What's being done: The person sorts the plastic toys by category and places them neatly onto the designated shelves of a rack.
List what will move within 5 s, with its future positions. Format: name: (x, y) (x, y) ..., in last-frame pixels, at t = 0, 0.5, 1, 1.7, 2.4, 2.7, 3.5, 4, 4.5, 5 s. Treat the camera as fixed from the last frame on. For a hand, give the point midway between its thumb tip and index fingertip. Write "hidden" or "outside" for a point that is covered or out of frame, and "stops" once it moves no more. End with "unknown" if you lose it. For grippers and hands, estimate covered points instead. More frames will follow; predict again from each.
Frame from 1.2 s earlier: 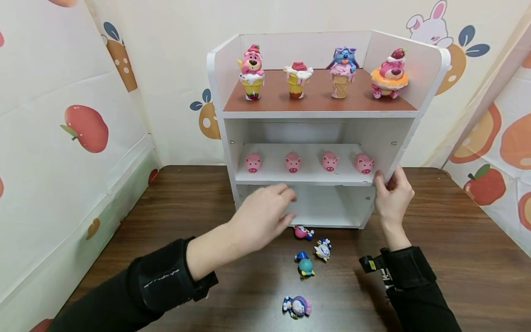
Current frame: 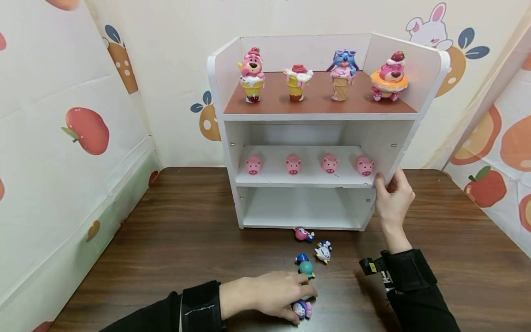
purple-haired figurine: (301, 309) (301, 308) (290, 277) (284, 271) (284, 273) (285, 273) (267, 232) (262, 214) hidden hidden
left hand: (309, 313) (302, 315) (295, 284) (286, 275) (286, 276) (282, 274) (264, 234) (258, 217) (258, 211) (259, 209)

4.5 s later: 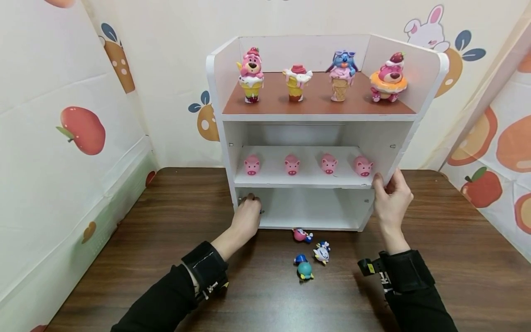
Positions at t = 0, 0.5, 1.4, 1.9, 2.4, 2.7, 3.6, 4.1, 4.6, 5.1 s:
teal-haired figurine: (304, 267) (304, 267) (304, 267) (304, 267) (309, 276) (312, 276) (302, 256) (297, 252) stops
left hand: (256, 211) (257, 210) (298, 236) (311, 265) (307, 276) (306, 274) (302, 257) (295, 251) (302, 249) (301, 253)

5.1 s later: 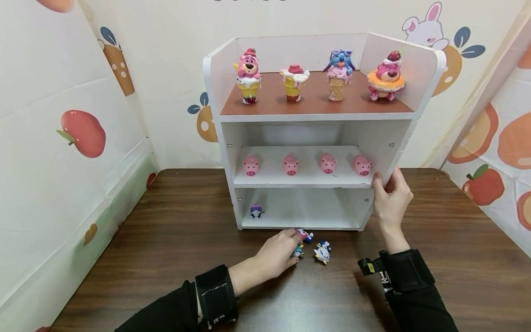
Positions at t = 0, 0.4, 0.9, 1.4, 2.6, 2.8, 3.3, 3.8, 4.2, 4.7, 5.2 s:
teal-haired figurine: (298, 251) (296, 247) (292, 230) (289, 213) stops
left hand: (301, 253) (297, 250) (291, 233) (290, 215) (292, 209) (295, 205) (278, 187) (227, 163) (225, 156) (232, 162) (232, 165)

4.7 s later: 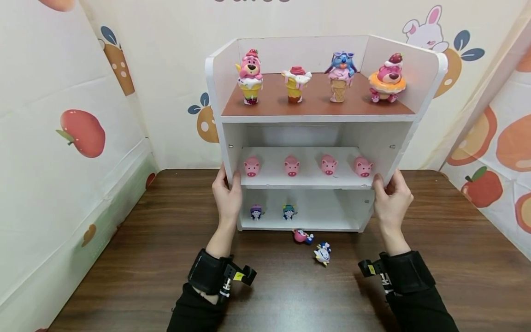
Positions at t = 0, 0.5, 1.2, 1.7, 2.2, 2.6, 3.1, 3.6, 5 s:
right hand: (384, 168) (384, 169) (394, 186) (346, 222) (323, 250) (319, 258) (317, 257) (323, 259) (325, 256)

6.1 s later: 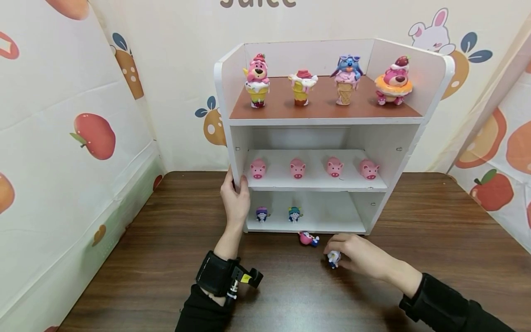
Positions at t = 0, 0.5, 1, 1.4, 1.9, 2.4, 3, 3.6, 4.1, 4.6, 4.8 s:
white-haired figurine: (334, 258) (333, 253) (331, 233) (327, 219) (325, 215) stops
pink-haired figurine: (309, 239) (309, 239) (309, 239) (309, 239) (309, 239) (309, 239) (309, 239) (308, 237) (311, 244) (313, 251) (314, 252)
right hand: (333, 262) (333, 255) (330, 235) (326, 222) (324, 216) (323, 215) (319, 220) (304, 240) (308, 247) stops

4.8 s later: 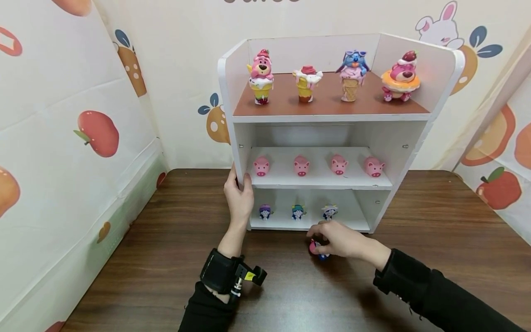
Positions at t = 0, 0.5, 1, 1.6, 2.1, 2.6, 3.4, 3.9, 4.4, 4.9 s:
pink-haired figurine: (318, 250) (319, 250) (319, 244) (327, 251) (327, 255) (329, 255) (352, 228) (354, 218) (353, 217) hidden
right hand: (311, 246) (314, 253) (317, 249) (326, 259) (326, 259) (328, 257) (353, 231) (360, 215) (359, 209) unknown

